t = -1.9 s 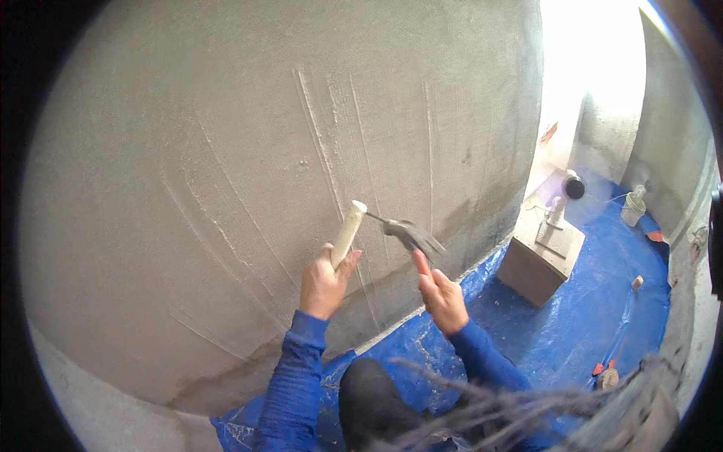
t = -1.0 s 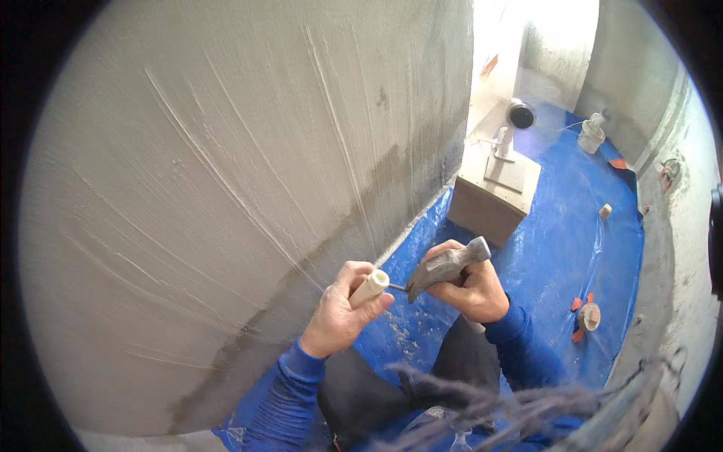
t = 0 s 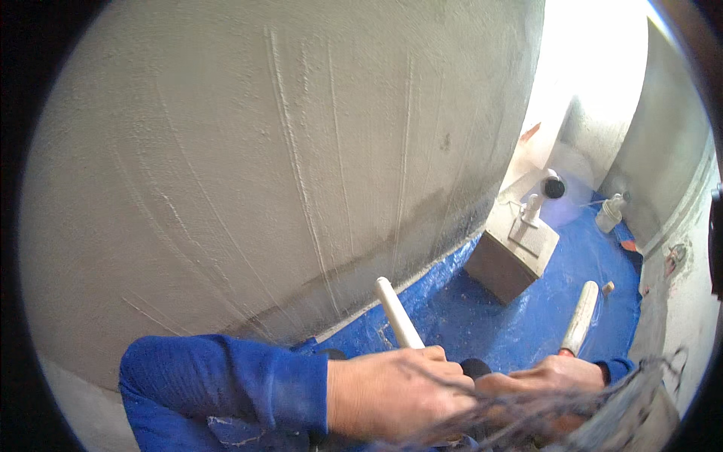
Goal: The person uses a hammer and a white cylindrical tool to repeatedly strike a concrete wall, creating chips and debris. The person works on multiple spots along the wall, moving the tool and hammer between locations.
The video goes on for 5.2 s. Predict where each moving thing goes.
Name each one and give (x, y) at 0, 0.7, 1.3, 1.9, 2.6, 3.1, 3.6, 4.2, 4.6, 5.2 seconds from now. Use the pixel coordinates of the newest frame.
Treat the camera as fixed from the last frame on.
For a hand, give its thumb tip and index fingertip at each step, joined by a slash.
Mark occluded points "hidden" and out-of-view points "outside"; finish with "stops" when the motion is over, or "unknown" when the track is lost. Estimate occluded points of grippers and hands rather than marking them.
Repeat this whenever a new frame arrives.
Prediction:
white plastic pipe: (403, 328) (232, 327) (369, 378) hidden hidden hidden (314, 429) (298, 411) (282, 398) (278, 403)
claw hammer with orange and white handle: (568, 350) (574, 364) (460, 373) (479, 390) (478, 394) (418, 409) (421, 409) (413, 406) (408, 404) (407, 405)
left hand: (452, 430)/(448, 414) (333, 390)/(320, 375) (427, 326)/(424, 330) (280, 387)/(278, 395) (289, 386)/(287, 388) (294, 386)/(293, 390) (293, 379)/(289, 386) (281, 370)/(280, 375) (263, 364)/(264, 369) (269, 368)/(272, 369)
right hand: (511, 427)/(492, 402) (556, 368)/(558, 342) (448, 349)/(436, 334) (500, 332)/(478, 340) (480, 342)/(469, 349) (400, 396)/(402, 390) (404, 407)/(408, 394) (403, 409)/(407, 396) stops

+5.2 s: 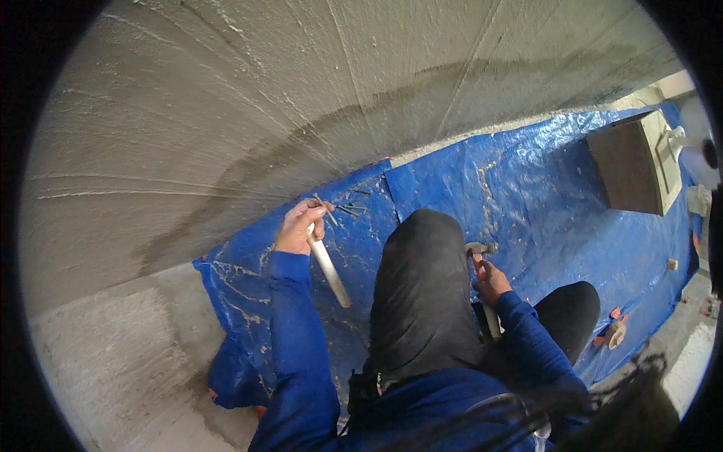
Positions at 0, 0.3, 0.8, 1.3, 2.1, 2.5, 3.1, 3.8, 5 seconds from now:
white plastic pipe: (328, 266) (340, 267) (342, 264) (344, 261) (351, 279) (349, 276) (342, 266) (607, 306) (613, 284)
claw hammer with orange and white handle: (483, 281) (483, 282) (484, 284) (483, 283) (485, 283) (485, 284) (485, 291) (499, 294) (499, 294)
long steel nail: (325, 209) (332, 205) (341, 198) (348, 194) (355, 213) (356, 213) (368, 200) (632, 234) (626, 231)
left hand: (319, 209)/(324, 210) (337, 211)/(336, 215) (365, 201)/(362, 201) (347, 197)/(347, 199) (340, 214)/(338, 217) (357, 212)/(352, 214) (366, 205)/(363, 213) (646, 265)/(643, 241) (650, 235)/(635, 200)
right hand: (477, 283)/(482, 263) (476, 283)/(481, 265) (475, 287)/(482, 268) (476, 285)/(482, 266) (476, 286)/(483, 262) (475, 287)/(483, 262) (480, 261)/(488, 242) (643, 253)/(634, 246) (631, 267)/(613, 268)

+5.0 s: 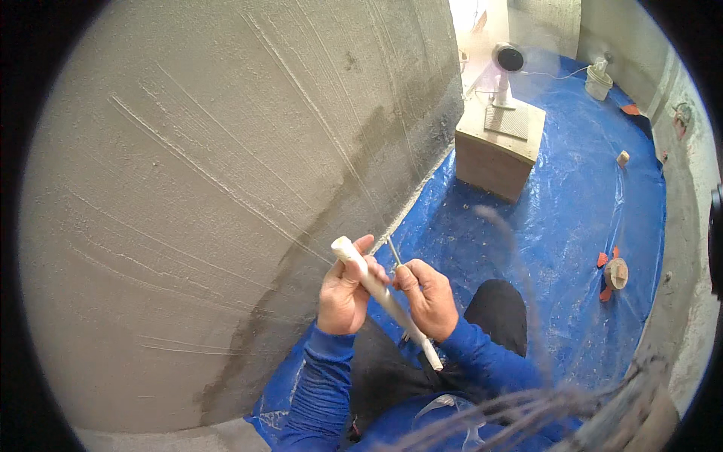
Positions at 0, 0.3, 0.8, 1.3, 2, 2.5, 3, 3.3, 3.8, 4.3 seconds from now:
white plastic pipe: (378, 292) (362, 307) (341, 270) (336, 311) (326, 276) (258, 291) (107, 227) (94, 221) stops
claw hammer with orange and white handle: (423, 342) (423, 342) (423, 342) (423, 342) (423, 342) (423, 342) (424, 329) (292, 183) (94, 150) (162, 189)
long steel nail: (394, 252) (377, 259) (364, 265) (357, 271) (353, 269) (324, 251) (298, 235) (283, 225) (134, 187) (115, 164)
left hand: (350, 259)/(368, 239) (336, 256)/(363, 238) (353, 266)/(338, 244) (329, 267)/(335, 248) (341, 270)/(324, 251) (290, 263)/(274, 236) (139, 193)/(125, 172) (135, 187)/(115, 166) (135, 196)/(120, 183) (116, 166)/(117, 163)
right hand: (396, 270)/(400, 279) (392, 273)/(400, 284) (375, 281)/(388, 286) (367, 285)/(381, 290) (362, 283)/(376, 288) (396, 311)/(402, 309) (410, 323)/(413, 321) (295, 249)/(303, 241) (136, 201)/(136, 184) (188, 229)/(196, 173)

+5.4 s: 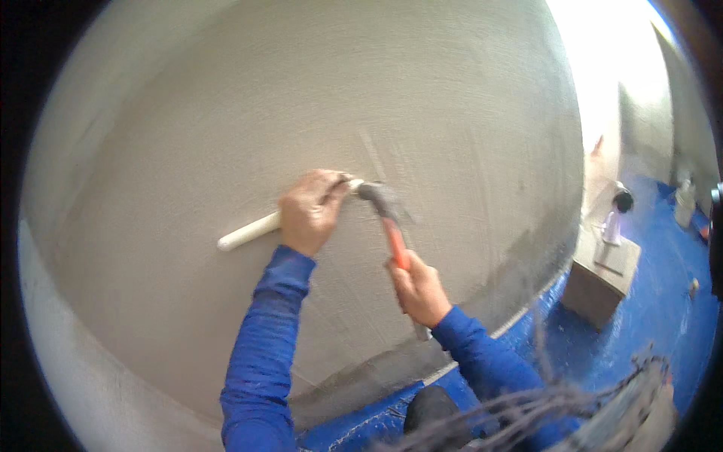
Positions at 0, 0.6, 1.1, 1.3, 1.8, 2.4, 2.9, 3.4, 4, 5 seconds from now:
white plastic pipe: (287, 217) (287, 220) (261, 218) (276, 240) (280, 224) (281, 220) (285, 226) (287, 234) stops
claw hammer with orange and white handle: (399, 251) (390, 262) (413, 270) (392, 255) (366, 192) (382, 247) (393, 255) (400, 261) (414, 270) (397, 277)
long steel nail: (343, 181) (341, 179) (328, 181) (323, 182) (309, 185) (321, 177) (330, 190) (326, 199) (345, 209) (335, 202)
left hand: (345, 183)/(347, 177) (343, 188)/(339, 184) (230, 178)/(237, 183) (213, 212)/(219, 222) (306, 190)/(301, 184) (326, 182)/(324, 180) (333, 192)/(332, 191) (332, 201)/(331, 200) (346, 210)/(344, 201) (346, 219)/(349, 205)
right hand: (393, 270)/(393, 269) (399, 274)/(401, 279) (390, 293)/(401, 276) (363, 278)/(377, 253) (343, 214)/(360, 203) (371, 262)/(382, 265) (378, 273)/(388, 275) (383, 281)/(395, 284) (397, 293)/(401, 291) (395, 288)/(405, 288)

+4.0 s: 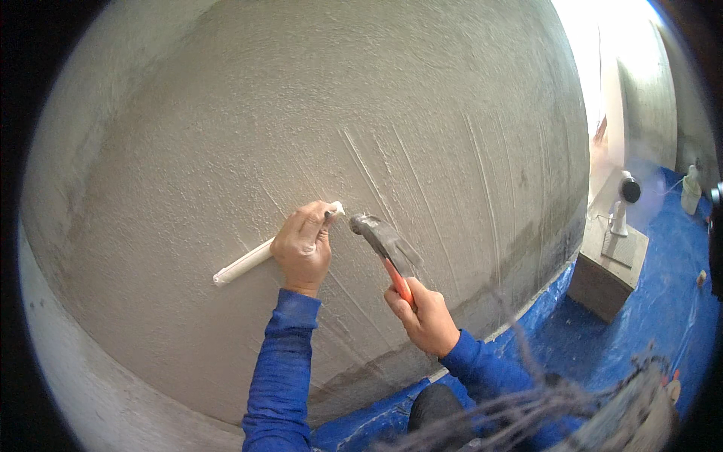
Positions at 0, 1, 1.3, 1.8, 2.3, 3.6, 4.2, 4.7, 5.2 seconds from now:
white plastic pipe: (278, 244) (276, 246) (278, 253) (335, 297) (339, 295) (385, 284) (355, 294) (353, 295) (428, 385)
claw hammer with orange and white handle: (400, 282) (399, 283) (418, 298) (423, 326) (394, 277) (435, 317) (439, 343) (420, 293) (595, 376)
long steel nail: (332, 214) (322, 206) (320, 204) (319, 229) (328, 233) (382, 236) (348, 236) (351, 237) hidden
left hand: (334, 214)/(331, 206) (335, 223)/(336, 209) (313, 232)/(306, 216) (306, 253)/(337, 255) (315, 253)/(333, 258) (399, 303)/(390, 292) (352, 292)/(366, 289) (357, 292)/(365, 297) (421, 408)/(411, 399)
right hand: (391, 299)/(395, 296) (389, 294)/(400, 293) (405, 308)/(419, 313) (400, 341)/(402, 329) (376, 293)/(391, 293) (409, 334)/(420, 332) (405, 341)/(412, 341) (411, 307)/(424, 309) (588, 402)/(595, 400)

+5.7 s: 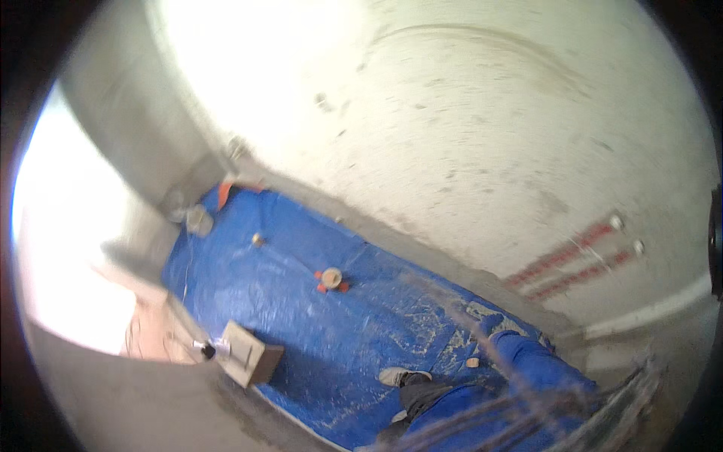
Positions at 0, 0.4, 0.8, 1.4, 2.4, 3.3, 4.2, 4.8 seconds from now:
white plastic pipe: (328, 444) (307, 416) (341, 433) (405, 371) (613, 238) (604, 215) (612, 217) (605, 210)
claw hammer with orange and white handle: (412, 395) (486, 384) hidden hidden (629, 337) (628, 270) (650, 265) (636, 257)
long steel nail: hidden hidden hidden hidden (628, 221) (618, 206) (622, 197) (616, 188)
left hand: (349, 442)/(341, 446) (344, 416)/(334, 417) (364, 417)/(354, 417) (421, 378)/(411, 381) (615, 251)/(598, 250) (606, 220)/(588, 231) (614, 224)/(604, 241) (608, 224)/(594, 225)
right hand: (479, 344)/(476, 337) (484, 398)/(486, 394) outside (524, 440)/(524, 440) (625, 349)/(622, 345) (620, 271)/(616, 273) (649, 266)/(638, 269) (637, 271)/(628, 275)

